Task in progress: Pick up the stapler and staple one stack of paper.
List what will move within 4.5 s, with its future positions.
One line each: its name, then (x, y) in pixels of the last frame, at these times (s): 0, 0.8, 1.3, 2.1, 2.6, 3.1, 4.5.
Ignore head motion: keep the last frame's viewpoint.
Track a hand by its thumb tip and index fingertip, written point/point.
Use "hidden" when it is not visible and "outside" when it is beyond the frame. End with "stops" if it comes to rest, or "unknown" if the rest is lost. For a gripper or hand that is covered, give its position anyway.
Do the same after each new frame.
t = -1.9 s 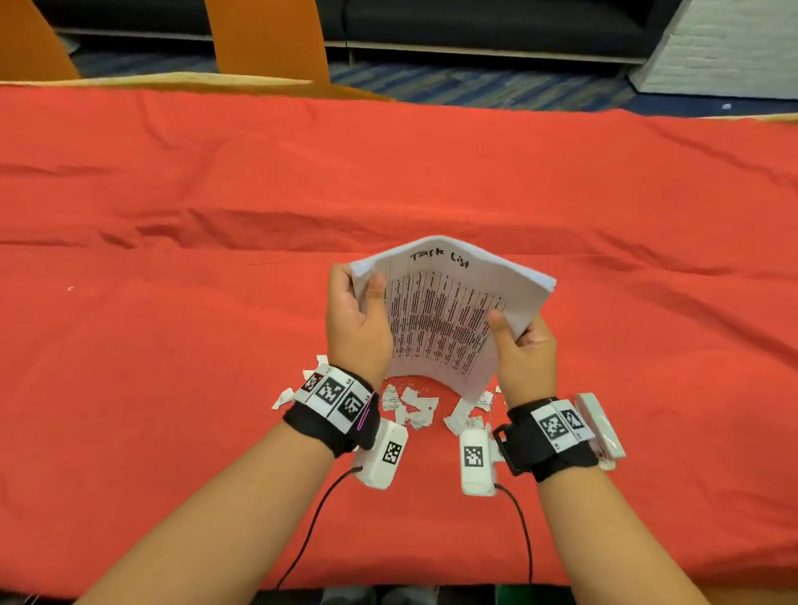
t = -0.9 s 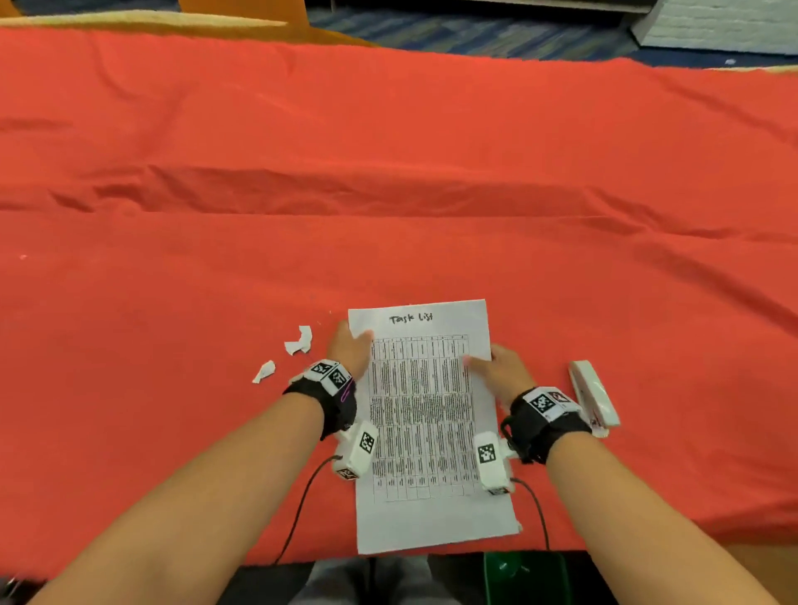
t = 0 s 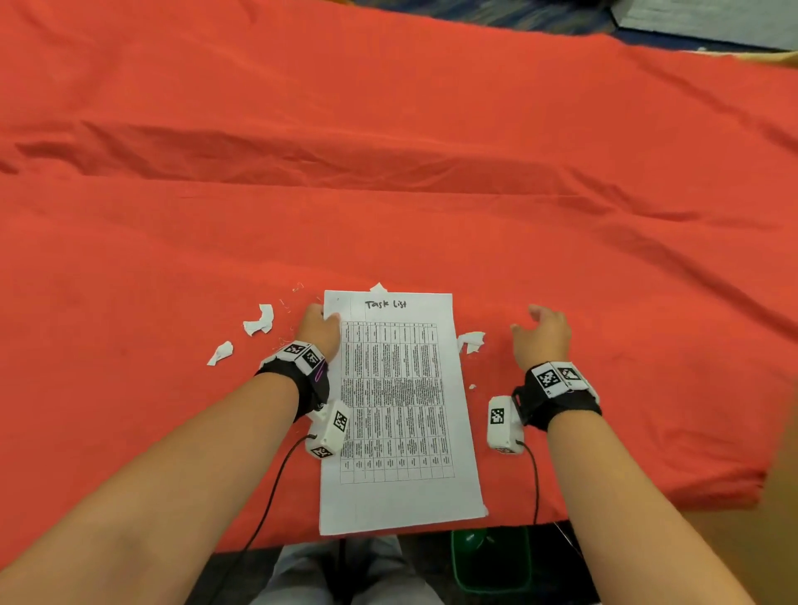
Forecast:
Task List paper stack: (397, 402) (396, 401) (397, 406) (392, 405) (397, 405) (333, 366) (113, 378)
light grey stapler: hidden (385, 234) (336, 256) (346, 250) (363, 244) (470, 227) (537, 341)
left hand: (332, 314)/(331, 314) (329, 313)/(332, 311) (330, 314)/(332, 312) (344, 324)/(335, 317) (348, 381)/(349, 373) (264, 395)/(280, 387) unknown
right hand: (514, 325)/(529, 310) (376, 225)/(391, 215) (319, 245)/(340, 254) (330, 238)/(347, 253) (343, 231)/(357, 246) (450, 225)/(475, 216) unknown

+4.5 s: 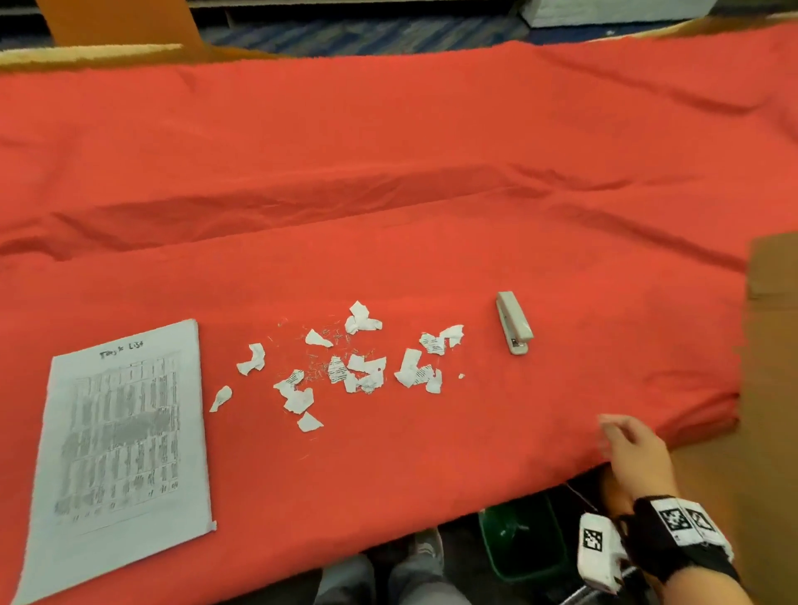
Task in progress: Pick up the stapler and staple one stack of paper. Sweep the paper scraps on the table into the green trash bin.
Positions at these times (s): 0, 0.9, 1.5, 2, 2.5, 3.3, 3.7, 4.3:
green trash bin: (522, 534) (522, 534) (488, 546) (441, 563) (423, 564) (428, 558) stops

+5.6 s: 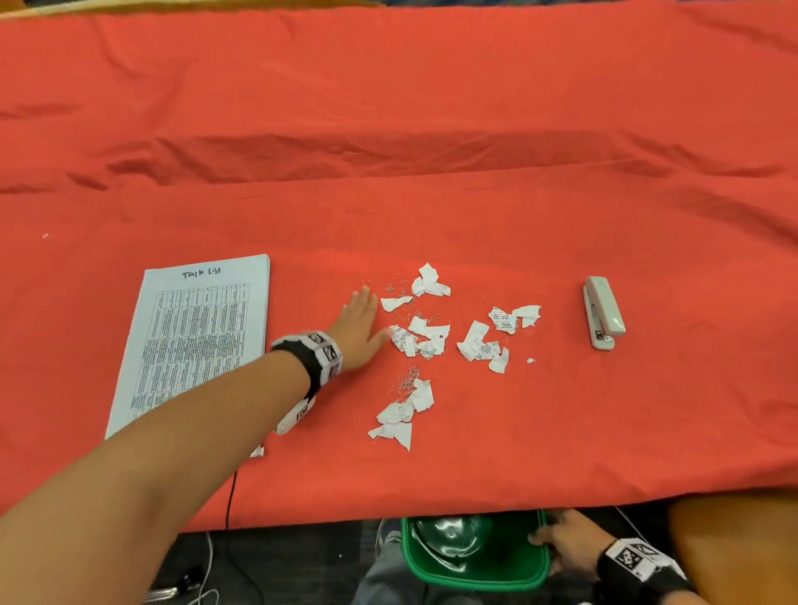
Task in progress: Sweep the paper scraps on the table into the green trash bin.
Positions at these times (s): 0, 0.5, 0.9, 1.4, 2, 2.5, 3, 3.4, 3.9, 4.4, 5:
green trash bin: (475, 541) (476, 540) (478, 541) (484, 542) (486, 543) (486, 541) (490, 542) (491, 545) (493, 545) (493, 547) (485, 548)
torn white paper scraps: (434, 347) (442, 362) (453, 363) (450, 367) (450, 380) (451, 387) (479, 390) (456, 396) (459, 417) (456, 402) (473, 441)
loose metal staples: (401, 362) (408, 390) (410, 390) (412, 389) (412, 389) (412, 389) (412, 389) (412, 389) (412, 389) (412, 389) (451, 388)
left hand: (388, 331)/(372, 296) (394, 294)/(385, 272) (439, 405)/(444, 378) (429, 319)/(421, 288) (439, 293)/(436, 270) (422, 305)/(418, 288) (482, 376)/(481, 357) (513, 339)/(512, 306) (537, 351)/(536, 347) (522, 437)/(529, 401) (480, 445)/(469, 395)
right hand: (528, 541)/(522, 513) (530, 541)/(523, 521) (534, 544)/(524, 524) (539, 549)/(530, 535) (542, 549)/(534, 537) (539, 549)/(535, 539) (547, 552)/(535, 539) (550, 559)/(534, 542) (554, 559)/(539, 542) (555, 565)/(540, 548) (547, 562)/(534, 547)

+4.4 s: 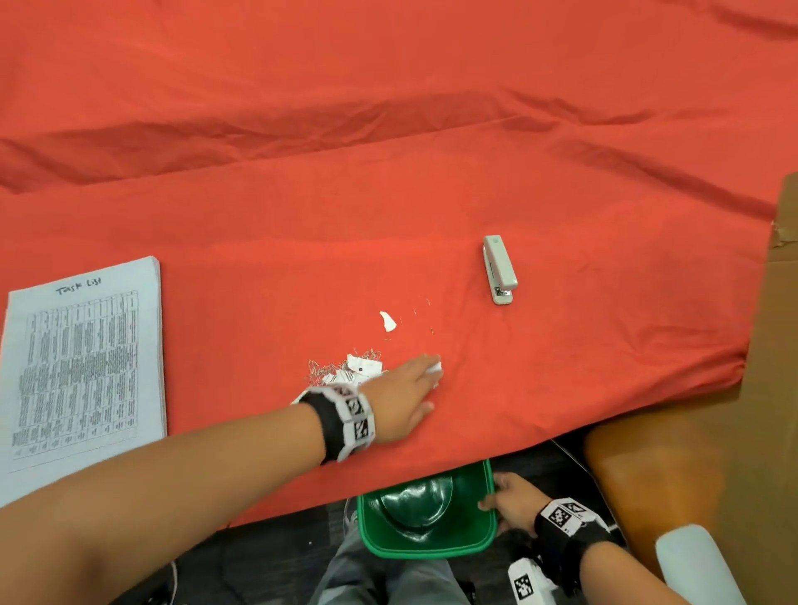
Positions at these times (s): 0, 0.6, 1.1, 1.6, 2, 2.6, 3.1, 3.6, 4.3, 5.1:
green trash bin: (426, 504) (418, 507) (421, 513) (409, 514) (410, 515) (411, 512) (415, 509) (413, 505) (417, 503) (425, 503)
torn white paper scraps: (368, 377) (385, 411) (390, 470) (378, 501) (405, 493) (404, 516) (418, 515) (407, 509) (411, 505) (419, 501)
loose metal staples: (324, 371) (362, 364) (386, 395) (384, 404) (384, 404) (388, 397) (390, 395) (393, 393) (412, 412) (421, 449)
left hand: (430, 399)/(437, 364) (390, 414)/(379, 368) (421, 515)/(426, 462) (333, 440)/(308, 396) (402, 524)/(392, 455) (330, 395)/(321, 362) (407, 528)/(421, 471) (388, 468)/(370, 405) (411, 442)/(397, 379) (412, 381)/(406, 327)
right hand: (481, 508)/(469, 496) (473, 507)/(462, 497) (471, 519)/(457, 506) (465, 513)/(453, 502) (464, 514)/(451, 501) (466, 509)/(452, 499) (467, 507)/(455, 497) (466, 503)/(454, 493) (473, 505)/(460, 494) (480, 504)/(466, 492)

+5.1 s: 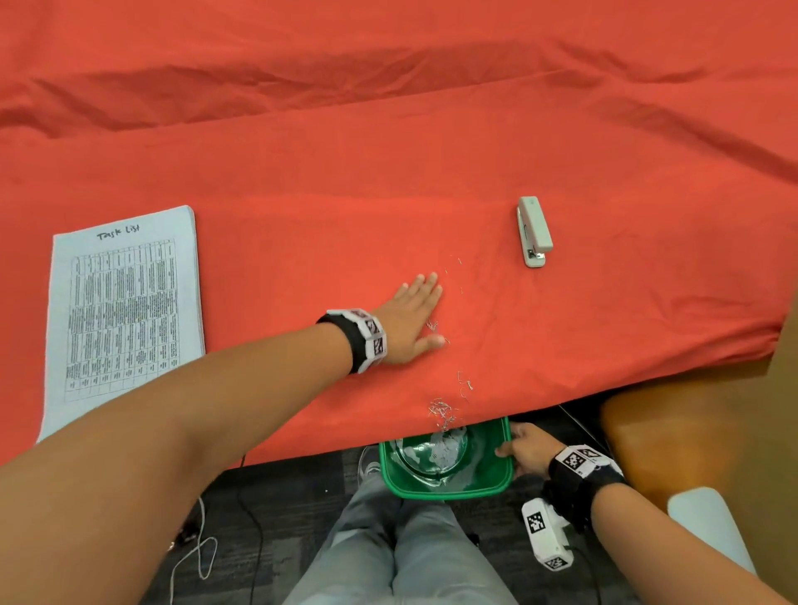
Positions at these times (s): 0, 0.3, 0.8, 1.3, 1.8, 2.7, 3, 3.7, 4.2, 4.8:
torn white paper scraps: (441, 452) (443, 448) (442, 447) (442, 452) (441, 453) (441, 457) (447, 463) (441, 468) (441, 467) hidden
loose metal staples: (444, 405) (467, 388) (446, 410) (449, 415) (444, 410) (445, 409) hidden hidden hidden hidden
left hand: (442, 337)/(437, 286) (440, 472)/(462, 406) (468, 284)/(457, 241) (459, 433)/(481, 379) (465, 321)/(463, 279) (434, 418)/(429, 357) (447, 474)/(450, 412) (432, 488)/(444, 438) (430, 485)/(442, 438) unknown

